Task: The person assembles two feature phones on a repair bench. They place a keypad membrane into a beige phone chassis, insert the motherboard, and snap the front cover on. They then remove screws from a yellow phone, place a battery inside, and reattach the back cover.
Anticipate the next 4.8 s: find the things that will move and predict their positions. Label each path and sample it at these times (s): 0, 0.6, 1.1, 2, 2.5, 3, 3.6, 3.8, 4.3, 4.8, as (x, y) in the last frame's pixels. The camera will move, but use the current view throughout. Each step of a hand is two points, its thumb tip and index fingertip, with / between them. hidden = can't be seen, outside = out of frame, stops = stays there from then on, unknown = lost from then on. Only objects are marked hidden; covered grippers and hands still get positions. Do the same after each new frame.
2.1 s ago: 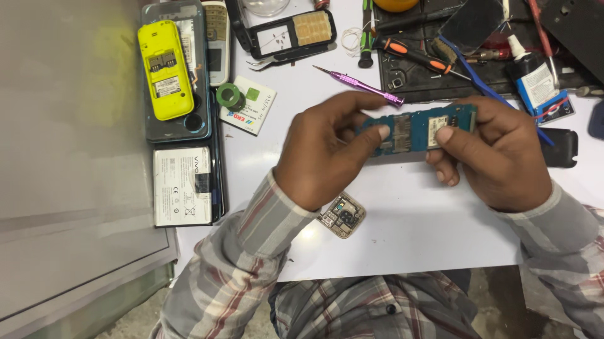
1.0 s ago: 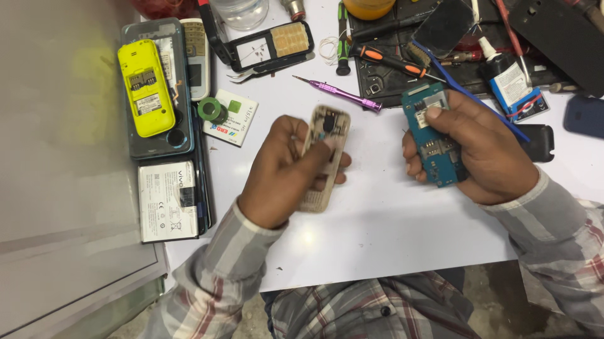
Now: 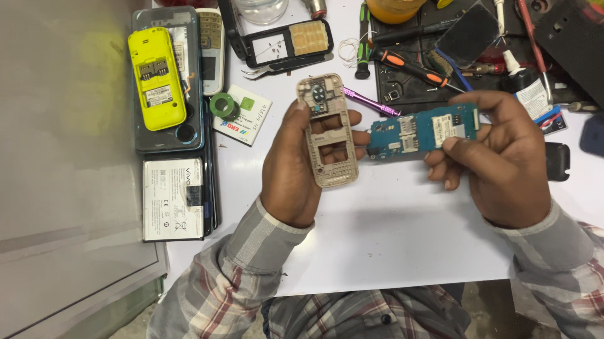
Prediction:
blue phone motherboard: (423, 132) (421, 129) (442, 131) (416, 133) (403, 144) (402, 146) (401, 148) (400, 148) (443, 125) (453, 120)
beige phone chassis: (327, 131) (324, 131) (332, 133) (394, 152) (395, 157) (394, 158) (392, 158) (392, 158) (396, 150) (397, 153)
left hand: (295, 106)/(334, 101) (293, 103)/(330, 101) (297, 106)/(344, 99) (375, 154)/(375, 98) (376, 158)/(377, 97) (371, 160)/(374, 99) (348, 153)/(366, 101) (347, 154)/(367, 101) (346, 147)/(366, 103) (344, 141)/(366, 106)
right hand: (458, 140)/(456, 105) (439, 137)/(438, 130) (464, 130)/(437, 130) (419, 167)/(431, 129) (410, 179)/(416, 143) (406, 179)/(412, 143) (405, 175)/(412, 142) (404, 175)/(410, 142) (471, 142)/(451, 120) (486, 126)/(453, 113)

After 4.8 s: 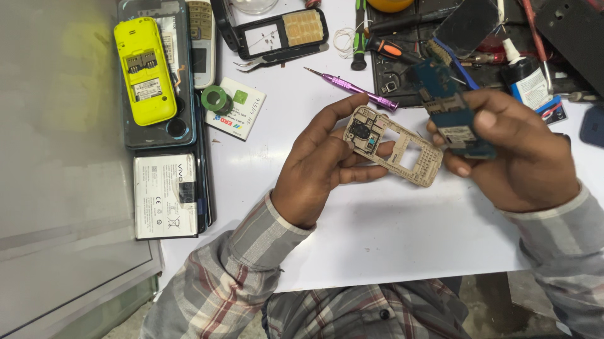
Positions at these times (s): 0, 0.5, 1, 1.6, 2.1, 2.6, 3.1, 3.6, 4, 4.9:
blue phone motherboard: (451, 111) (402, 140) (396, 143) (390, 141) (393, 146) (386, 147) (398, 142) (380, 166) (369, 172) (371, 175)
beige phone chassis: (394, 146) (385, 155) (389, 152) (390, 143) (393, 147) (386, 148) (398, 144) (380, 167) (369, 174) (370, 177)
left hand: (340, 134)/(362, 98) (342, 136)/(365, 98) (342, 135)/(365, 98) (353, 132)/(364, 101) (358, 137)/(366, 108) (355, 138)/(362, 117) (370, 177)/(361, 104) (352, 192)/(355, 145) (349, 202)/(345, 150) (347, 201)/(341, 154)
right hand: (484, 117)/(452, 104) (403, 166)/(412, 131) (400, 171)/(405, 136) (414, 158)/(423, 117) (420, 149)/(407, 139) (412, 160)/(400, 149) (433, 134)/(410, 135) (405, 151)/(395, 145) (392, 106)/(390, 77) (294, 43)/(302, 10)

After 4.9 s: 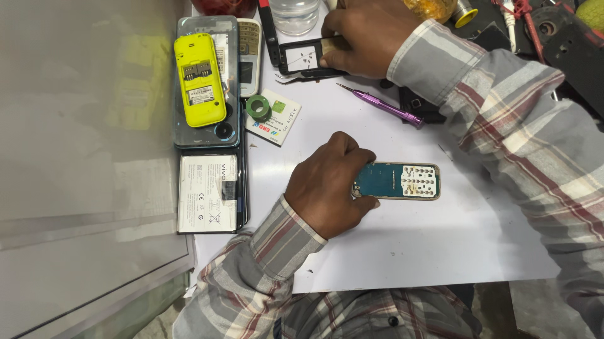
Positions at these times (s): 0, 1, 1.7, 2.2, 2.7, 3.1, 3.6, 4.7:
black phone front cover with keypad: (319, 57) (332, 49) (334, 46) (388, 93) (388, 136) (422, 153) (423, 171) (417, 174)
left hand: (372, 206)/(368, 162) (374, 205)/(370, 163) (373, 205)/(370, 161) (368, 143)/(352, 117) (351, 133)/(354, 124) (364, 186)/(360, 124) (364, 201)/(370, 124) (369, 198)/(372, 121)
right hand: (326, 62)/(334, 34) (353, 55)/(358, 43) (354, 55)/(363, 47) (422, 99)/(422, 89) (425, 138)/(393, 137) (436, 191)/(436, 130) (433, 204)/(434, 151) (433, 203)/(429, 155)

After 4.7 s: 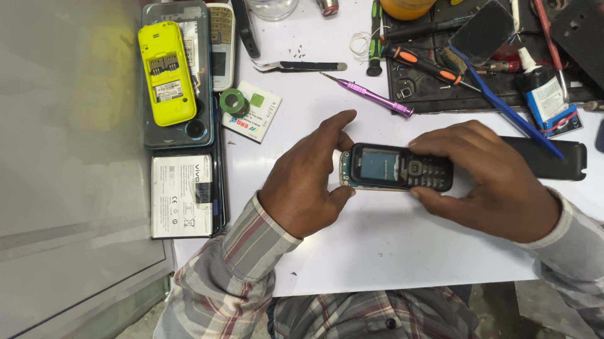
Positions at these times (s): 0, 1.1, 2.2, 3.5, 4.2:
beige phone chassis: (379, 186) hidden (393, 167) (396, 177) (393, 181)
left hand: (350, 194)/(351, 112) (358, 193)/(365, 152) (361, 177)/(364, 155) (381, 182)/(382, 166) (387, 188)/(386, 173)
right hand: (418, 198)/(413, 147) (407, 203)/(404, 157) (417, 178)/(412, 149) (413, 187)/(410, 160) (404, 186)/(404, 166)

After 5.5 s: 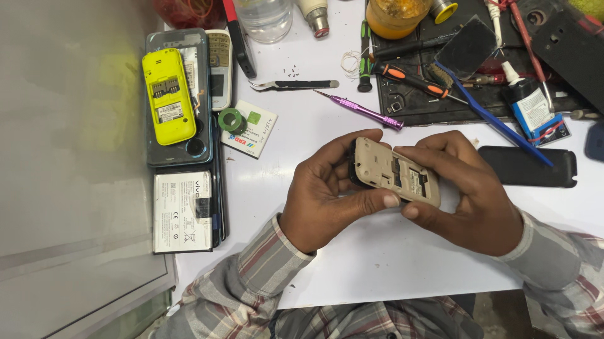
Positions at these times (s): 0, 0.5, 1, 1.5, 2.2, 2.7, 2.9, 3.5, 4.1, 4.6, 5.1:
beige phone chassis: (396, 173) (396, 177) (386, 174) (403, 181) (402, 177) (400, 185) (403, 186) (411, 180) (394, 166) (390, 165) (382, 171)
black phone front cover with keypad: (353, 169) (356, 168) (380, 168) (405, 167) (400, 162) (398, 178) (401, 179) (405, 163) (398, 168) (392, 172) (382, 178)
left hand: (392, 201)/(378, 135) (391, 206)/(378, 134) (378, 183)/(373, 132) (380, 185)/(386, 156) (370, 169)/(376, 155) (383, 187)/(380, 174) (390, 190)/(387, 175) (387, 182)/(382, 174) (360, 162)/(364, 157) (373, 177)/(378, 160) (371, 178)/(375, 169)
right hand: (402, 215)/(400, 153) (406, 227)/(398, 160) (396, 219)/(394, 158) (424, 188)/(426, 168) (421, 187)/(428, 166) (415, 198)/(417, 174) (416, 196)/(420, 175) (477, 122)/(446, 159) (455, 140)/(429, 133) (425, 166)/(416, 153) (383, 180)/(391, 163)

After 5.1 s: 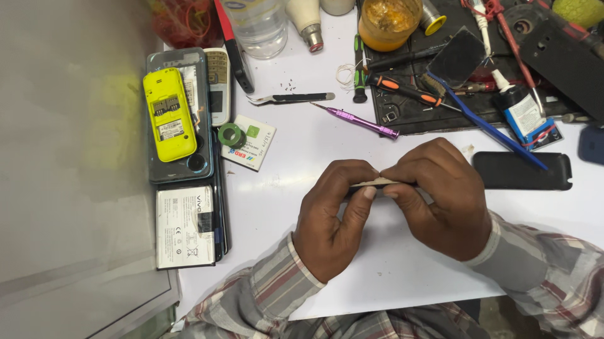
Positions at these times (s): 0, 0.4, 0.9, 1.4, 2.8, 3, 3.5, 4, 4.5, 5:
beige phone chassis: (379, 181) (389, 171) (383, 171) (386, 165) (399, 175) (396, 172) (383, 160) (390, 160) (402, 166) hidden
black phone front cover with keypad: (379, 187) (390, 179) (383, 178) (388, 177) (393, 185) (390, 180) (383, 168) (390, 170) (402, 172) (391, 179)
left hand: (369, 188)/(372, 179) (357, 185)/(361, 170) (347, 182)/(355, 167) (345, 175)/(358, 166) (378, 173)/(389, 154) (392, 187)/(391, 153) (317, 160)/(339, 150) (326, 157)/(348, 157) (376, 186)/(377, 155) (372, 180)/(369, 164)
right hand: (381, 189)/(388, 173) (412, 182)/(409, 158) (424, 183)/(413, 164) (449, 158)/(431, 157) (396, 204)/(413, 170) (396, 203)/(415, 171) (422, 170)/(419, 148) (432, 166)/(416, 146) (413, 178)/(419, 149) (417, 167)/(406, 168)

